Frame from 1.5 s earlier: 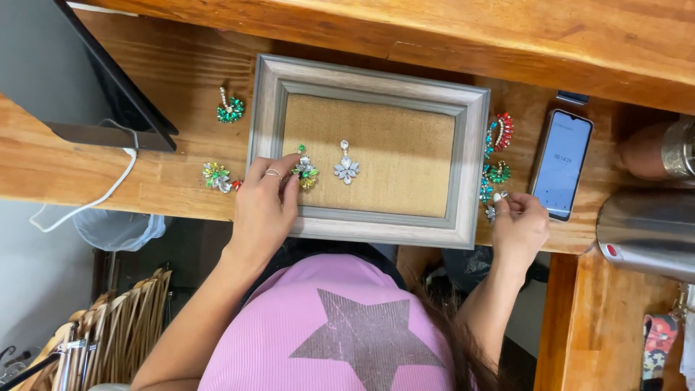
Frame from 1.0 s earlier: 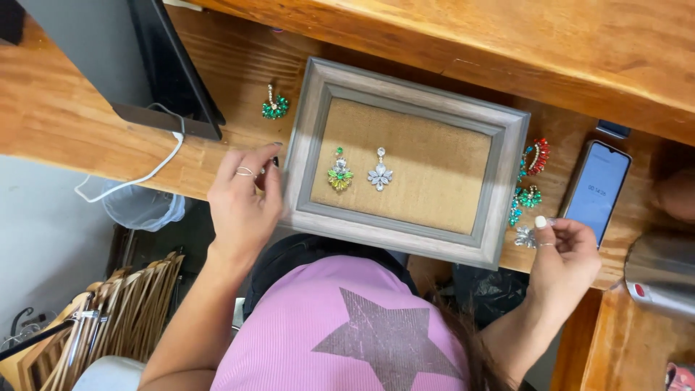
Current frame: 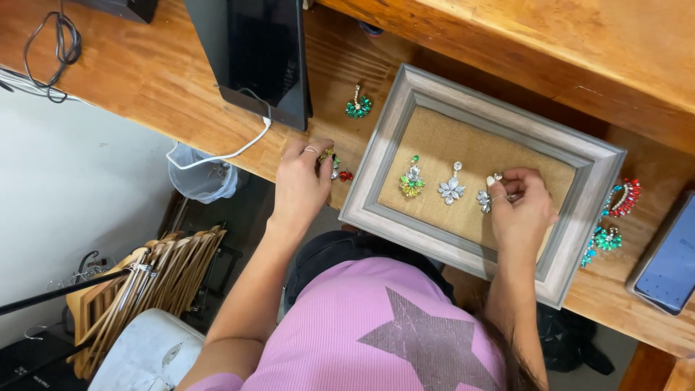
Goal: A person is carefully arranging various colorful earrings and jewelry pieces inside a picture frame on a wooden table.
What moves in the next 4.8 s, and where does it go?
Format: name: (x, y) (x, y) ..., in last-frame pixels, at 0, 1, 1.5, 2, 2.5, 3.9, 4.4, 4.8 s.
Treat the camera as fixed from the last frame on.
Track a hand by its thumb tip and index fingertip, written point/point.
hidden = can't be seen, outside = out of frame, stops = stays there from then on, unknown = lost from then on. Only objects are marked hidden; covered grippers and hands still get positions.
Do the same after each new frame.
yellow-green crystal earring: (329, 163) (421, 134) (427, 129) stops
red curved crystal earring: (627, 198) (627, 198) (627, 198) (651, 197) (543, 183) stops
small red stud earring: (345, 176) hidden hidden hidden (346, 174) hidden (479, 151) (469, 146)
left hand: (326, 160)/(330, 144) (424, 127)/(429, 117) (427, 130)/(432, 106) (362, 156)/(367, 147) (339, 168)/(340, 144) (408, 159)/(421, 150) (471, 145)/(481, 144) (460, 143)/(467, 146)
right hand: (493, 185)/(504, 177) (535, 219)/(558, 207) (636, 210)/(648, 212) (652, 208)/(657, 206) (549, 192)/(559, 176) (548, 192)/(558, 179) (603, 230)/(616, 223) (626, 243)/(639, 238)

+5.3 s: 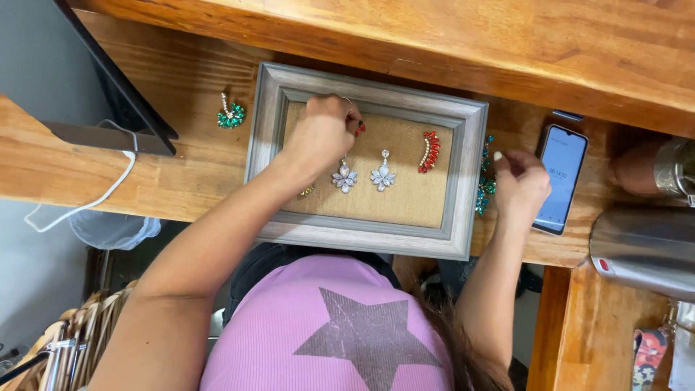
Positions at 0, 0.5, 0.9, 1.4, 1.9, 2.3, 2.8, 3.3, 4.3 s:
emerald green fan earring: (230, 114) (230, 114) (230, 114) (229, 117) (232, 127) (235, 136) (373, 178) (411, 142) (401, 143)
teal crystal drop earring: (486, 155) (488, 157) (432, 203) (411, 210) stops
left hand: (348, 130)/(357, 132) (348, 133)/(352, 137) (323, 128)/(318, 112) (236, 123)/(220, 96) (226, 105)/(225, 96) (225, 122)/(228, 110) (373, 159)/(384, 147) (406, 128)/(414, 125) (337, 212)/(342, 203)
right hand: (497, 157)/(506, 155) (494, 140)/(506, 139) (439, 187)/(449, 179) (421, 189)/(425, 187) (419, 194)/(426, 184) (424, 195)/(432, 188) (433, 203)/(442, 194) (473, 206)/(480, 200) (492, 180)/(503, 179)

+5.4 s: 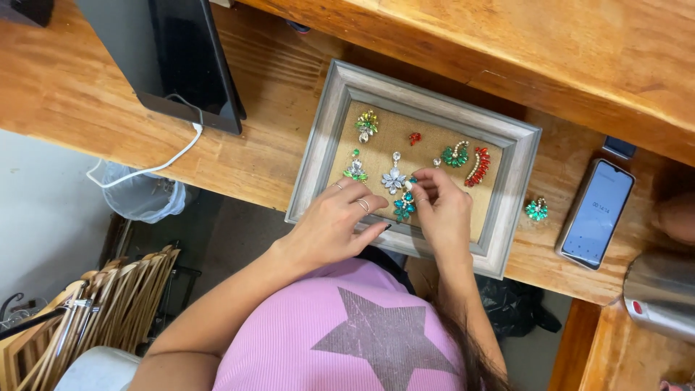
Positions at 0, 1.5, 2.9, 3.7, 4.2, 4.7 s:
emerald green fan earring: (536, 209) (469, 204) (472, 195) (474, 209) (477, 210) (483, 209)
left hand: (386, 223)/(385, 206) (377, 201)/(384, 199) (398, 231)/(414, 204) (325, 174)/(335, 160) (348, 156)/(351, 147) (363, 197)/(359, 169)
right hand: (413, 186)/(414, 177) (480, 207)/(499, 196) (483, 198)/(500, 187) (483, 208)/(484, 198) (493, 206)/(498, 200) (490, 208)/(494, 204)

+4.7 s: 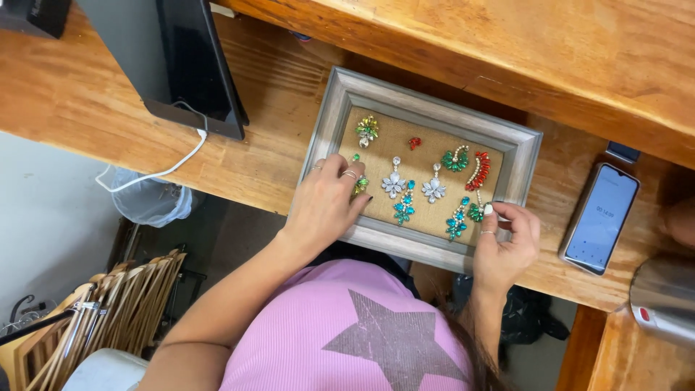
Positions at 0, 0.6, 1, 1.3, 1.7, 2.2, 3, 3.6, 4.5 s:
yellow-green crystal earring: (359, 184) (324, 166) (321, 166) (322, 182) stops
yellow-green crystal earring: (367, 130) (367, 130) (367, 130) (367, 130) (367, 130) (372, 128) (339, 110) stops
teal crystal drop earring: (457, 220) (457, 220) (457, 220) (457, 220) (457, 220) (457, 220) (457, 220) (459, 216) (510, 225)
teal crystal drop earring: (405, 205) (405, 205) (405, 206) (402, 208) (508, 191) (522, 168) stops
left hand: (364, 198)/(359, 170) (322, 183)/(322, 150) (322, 180)/(325, 152) (324, 197)/(324, 165) (333, 200)/(328, 152) (363, 134)/(378, 113) (332, 104)/(341, 91) (349, 112)/(350, 99) (357, 165)/(364, 162)
right hand: (490, 209)/(495, 205) (421, 200)/(427, 186) (411, 195)/(416, 184) (408, 194)/(415, 184) (518, 172)/(532, 165) (536, 152)/(535, 143) (463, 198)/(472, 183) (464, 206)/(467, 196) (517, 215)/(524, 205)

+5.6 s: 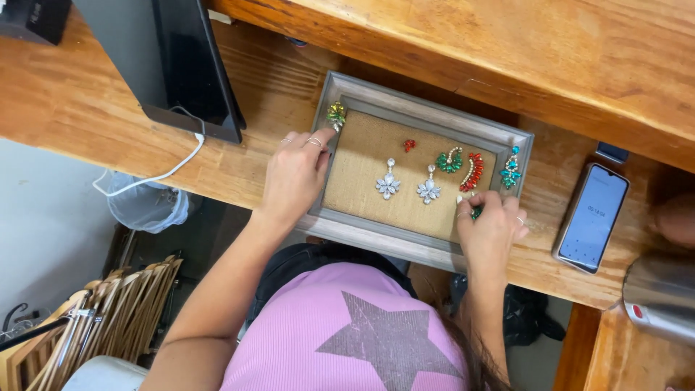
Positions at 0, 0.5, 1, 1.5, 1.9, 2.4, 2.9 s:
silver flower drop earring: (388, 182) (388, 182) (395, 186) (390, 183) (390, 180) (375, 227) (372, 230)
emerald green fan earring: (476, 211) (468, 214) (466, 222) (457, 255) (462, 258) hidden hidden
left hand: (321, 157)/(332, 136) (337, 159)/(343, 150) (389, 177)/(393, 175) (387, 192)/(392, 175) (389, 189)/(391, 176) (375, 221)/(387, 210) (367, 232)/(380, 229)
right hand: (464, 206)/(474, 207) (459, 206)/(467, 210) (454, 224)/(469, 216) (454, 258)/(458, 247) (463, 254)/(465, 245) (451, 209)/(455, 201) (429, 190)/(437, 180)

